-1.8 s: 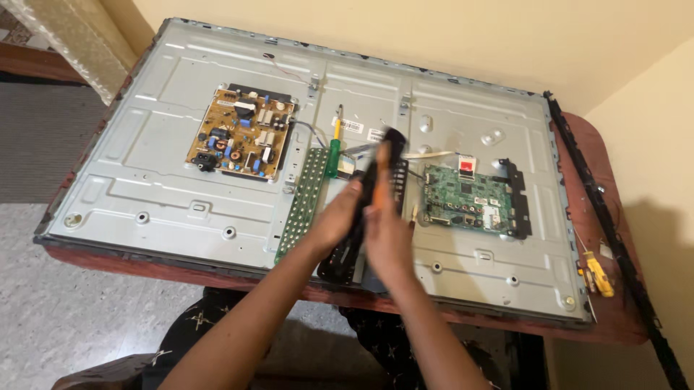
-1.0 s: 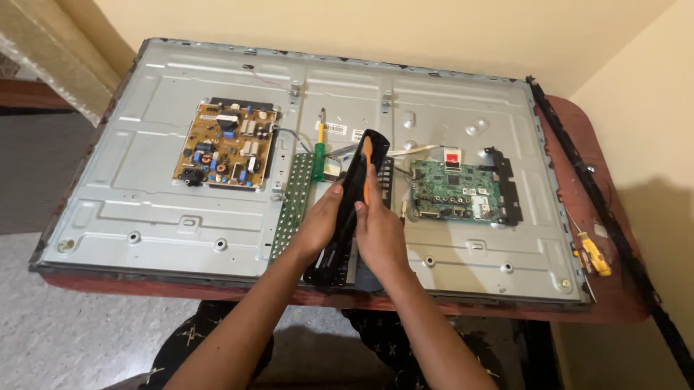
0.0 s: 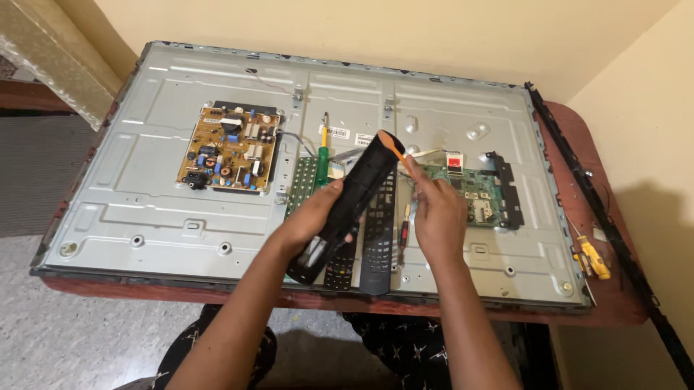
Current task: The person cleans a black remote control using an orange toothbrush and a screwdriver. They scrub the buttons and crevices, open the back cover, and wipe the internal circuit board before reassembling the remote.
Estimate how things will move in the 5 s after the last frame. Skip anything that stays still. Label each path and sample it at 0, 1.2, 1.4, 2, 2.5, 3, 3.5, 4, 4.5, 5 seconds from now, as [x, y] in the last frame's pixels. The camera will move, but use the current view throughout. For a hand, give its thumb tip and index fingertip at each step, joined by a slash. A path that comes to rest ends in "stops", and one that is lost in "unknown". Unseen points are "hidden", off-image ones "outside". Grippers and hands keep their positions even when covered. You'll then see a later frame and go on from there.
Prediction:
black remote control back shell: [346, 207] [348, 204] [335, 198] [335, 192] [345, 200] [350, 200] [342, 201] [336, 199] [330, 193] [324, 190]
orange toothbrush: [409, 165] [398, 166] [363, 180] [350, 186] [369, 178] [386, 171] [374, 179] [358, 186] [351, 189] [342, 192]
left hand: [338, 179]/[361, 194] [336, 179]/[358, 184] [324, 173]/[349, 181] [322, 171]/[343, 165] [334, 175]/[356, 169] [342, 178]/[353, 167] [334, 179]/[345, 168] [322, 175]/[341, 168] [318, 166]/[336, 161] [306, 169]/[324, 160]
right hand: [424, 192]/[410, 158] [410, 202]/[398, 163] [381, 208]/[366, 174] [356, 218]/[356, 179] [369, 206]/[375, 173] [386, 196]/[391, 163] [373, 206]/[378, 172] [359, 212]/[361, 179] [355, 218]/[354, 179] [345, 223]/[344, 183]

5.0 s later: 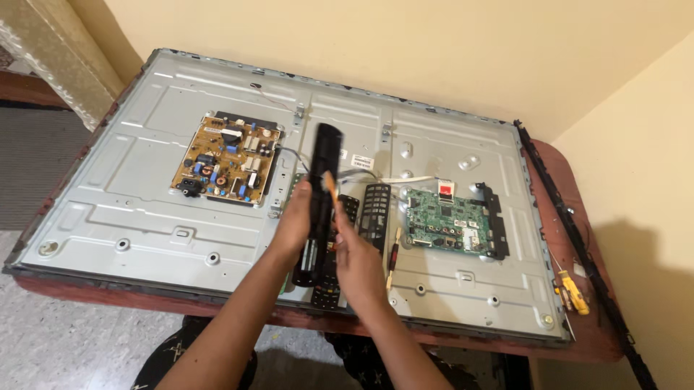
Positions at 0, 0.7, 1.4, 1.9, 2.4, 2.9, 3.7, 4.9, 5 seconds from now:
black remote control back shell: [319, 205] [317, 205] [305, 196] [290, 187] [313, 201] [361, 230] [351, 227] [334, 210] [328, 205]
orange toothbrush: [337, 208] [327, 213] [318, 216] [315, 218] [332, 212] [398, 189] [374, 197] [341, 205] [329, 215]
left hand: [303, 182]/[321, 175] [298, 182]/[318, 183] [283, 177]/[307, 179] [268, 171]/[294, 174] [293, 180]/[316, 178] [345, 208]/[360, 199] [340, 201]/[363, 203] [316, 186]/[336, 189] [306, 183]/[331, 188]
right hand: [338, 238]/[340, 199] [337, 250]/[332, 214] [326, 249]/[319, 208] [328, 252]/[317, 213] [342, 245]/[335, 208] [398, 217]/[403, 184] [374, 222]/[379, 191] [349, 235]/[344, 199] [341, 244]/[334, 211]

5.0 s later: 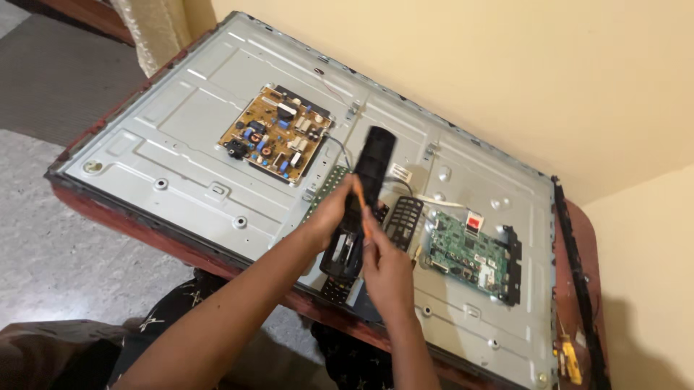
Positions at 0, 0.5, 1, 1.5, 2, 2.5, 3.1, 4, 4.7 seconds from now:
black remote control back shell: [360, 203] [360, 199] [362, 202] [359, 198] [366, 208] [374, 219] [372, 216] [372, 224] [371, 224]
orange toothbrush: [364, 212] [376, 214] [380, 225] [390, 225] [395, 224] [406, 219] [412, 218] [421, 215] [426, 215]
left hand: [348, 176]/[367, 189] [352, 173]/[375, 193] [354, 175]/[379, 197] [352, 174]/[375, 189] [357, 181]/[366, 186] [369, 193]/[383, 202] [368, 189]/[387, 205] [373, 195]/[390, 216] [374, 195]/[390, 218]
right hand: [369, 243]/[370, 210] [396, 249]/[381, 217] [403, 247]/[388, 224] [415, 250]/[396, 225] [419, 248]/[402, 222] [426, 247]/[412, 219] [431, 245]/[419, 219] [440, 245]/[432, 217] [444, 246]/[434, 216]

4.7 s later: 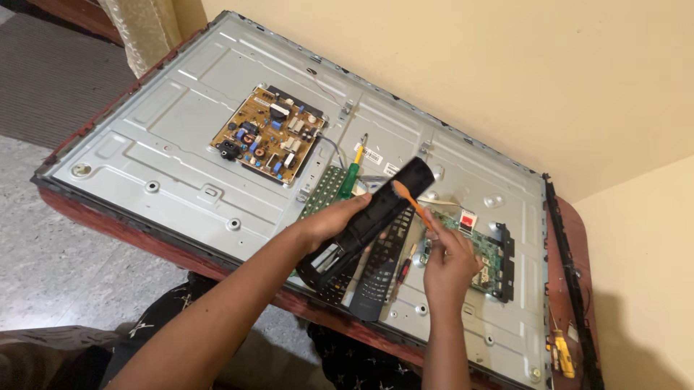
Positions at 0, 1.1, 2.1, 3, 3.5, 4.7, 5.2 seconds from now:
black remote control back shell: [365, 222] [371, 222] [357, 200] [355, 179] [343, 157] [343, 145] [336, 140]
orange toothbrush: [420, 211] [432, 209] [363, 211] [357, 210] [352, 213] [344, 233] [352, 228]
left hand: [367, 193]/[384, 216] [371, 195]/[387, 216] [344, 173]/[365, 183] [338, 170]/[364, 180] [323, 158]/[355, 171] [315, 150]/[351, 163] [313, 151]/[348, 154]
right hand: [438, 242]/[427, 212] [444, 238]/[443, 215] [358, 241]/[367, 210] [354, 242]/[360, 214] [352, 244]/[354, 218] [374, 251]/[355, 230] [382, 257]/[360, 226]

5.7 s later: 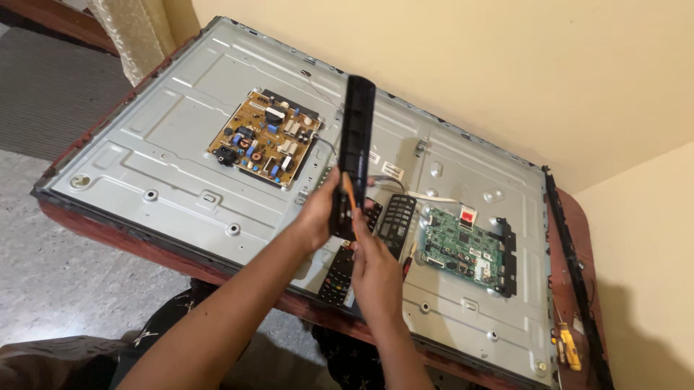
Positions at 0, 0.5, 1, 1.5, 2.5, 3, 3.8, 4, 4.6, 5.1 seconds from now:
black remote control back shell: [352, 157] [362, 161] [353, 159] [339, 164] [381, 180] [394, 200] [391, 196] [391, 196] [389, 193] [396, 202]
orange toothbrush: [355, 209] [368, 208] [371, 212] [378, 215] [399, 203] [459, 199] [425, 196] [437, 195] [417, 203] [435, 203]
left hand: [332, 167]/[366, 175] [336, 167]/[368, 177] [345, 166]/[355, 178] [336, 165]/[344, 163] [351, 181]/[378, 196] [368, 190]/[394, 204] [364, 191]/[391, 201] [363, 192]/[391, 198] [360, 190]/[368, 225] [370, 198]/[374, 231]
right hand: [360, 244]/[358, 210] [391, 242]/[373, 212] [381, 240]/[377, 208] [393, 245]/[389, 218] [412, 236]/[407, 208] [457, 233]/[462, 203] [430, 229]/[428, 205] [440, 232]/[442, 203] [426, 234]/[418, 211] [436, 235]/[436, 211]

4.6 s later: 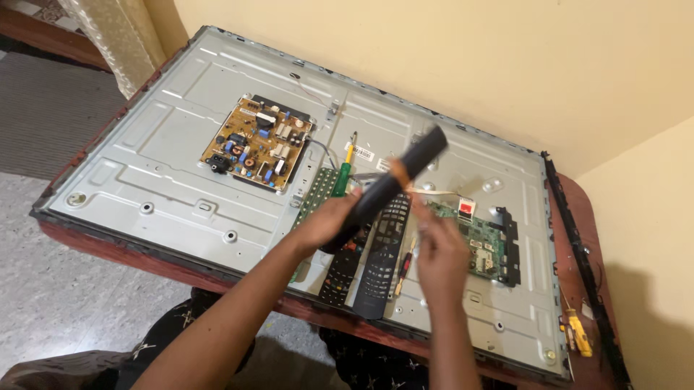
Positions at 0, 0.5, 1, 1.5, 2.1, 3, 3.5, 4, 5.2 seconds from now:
black remote control back shell: [384, 188] [392, 197] [394, 208] [381, 193] [354, 174] [345, 164] [339, 163] [349, 168] [321, 154]
orange toothbrush: [413, 197] [431, 196] [464, 192] [461, 197] [371, 220] [368, 221] [361, 233] [372, 218] [357, 238]
left hand: [355, 187]/[366, 222] [365, 195]/[372, 227] [367, 204]/[374, 231] [353, 192]/[366, 217] [332, 175]/[364, 180] [321, 169]/[355, 171] [318, 168]/[351, 171] [323, 172]/[353, 176] [299, 164]/[335, 164]
right hand: [424, 228]/[415, 205] [434, 228]/[433, 204] [455, 220]/[470, 197] [459, 228]/[468, 203] [400, 241]/[378, 224] [394, 242]/[374, 222] [391, 251]/[370, 229] [404, 244]/[382, 217] [390, 249]/[366, 237]

